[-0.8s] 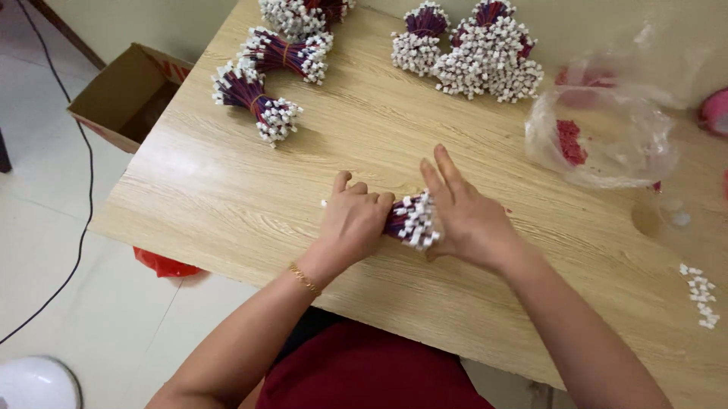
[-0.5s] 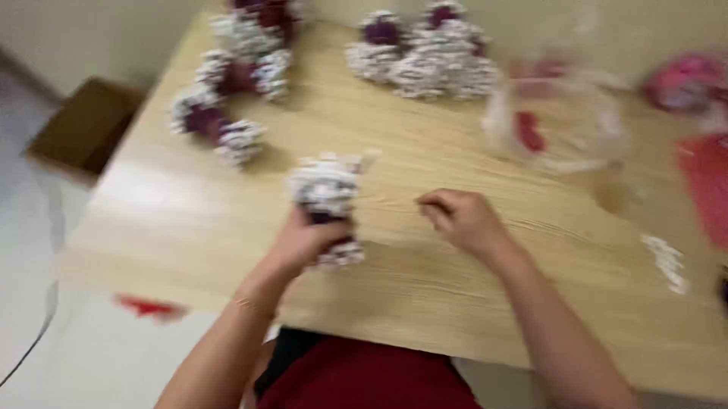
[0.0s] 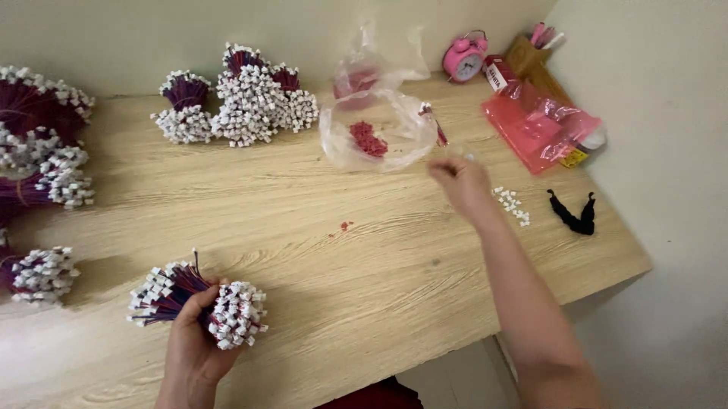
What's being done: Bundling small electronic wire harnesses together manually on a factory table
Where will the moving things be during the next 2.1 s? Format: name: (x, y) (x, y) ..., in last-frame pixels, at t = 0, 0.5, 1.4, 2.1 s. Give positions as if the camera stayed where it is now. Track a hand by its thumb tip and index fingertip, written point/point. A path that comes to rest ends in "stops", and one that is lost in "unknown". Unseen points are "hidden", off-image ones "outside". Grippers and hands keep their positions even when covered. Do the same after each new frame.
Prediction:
bundle of red and blue wires with white connectors: (200, 304) (232, 282) (215, 274) (224, 227)
left hand: (219, 291)/(218, 281) (251, 266)/(257, 265) (232, 247)/(251, 249) (215, 225)/(249, 205)
right hand: (430, 172)/(428, 165) (463, 141)/(462, 136) (244, 310)/(239, 266) (251, 240)/(238, 215)

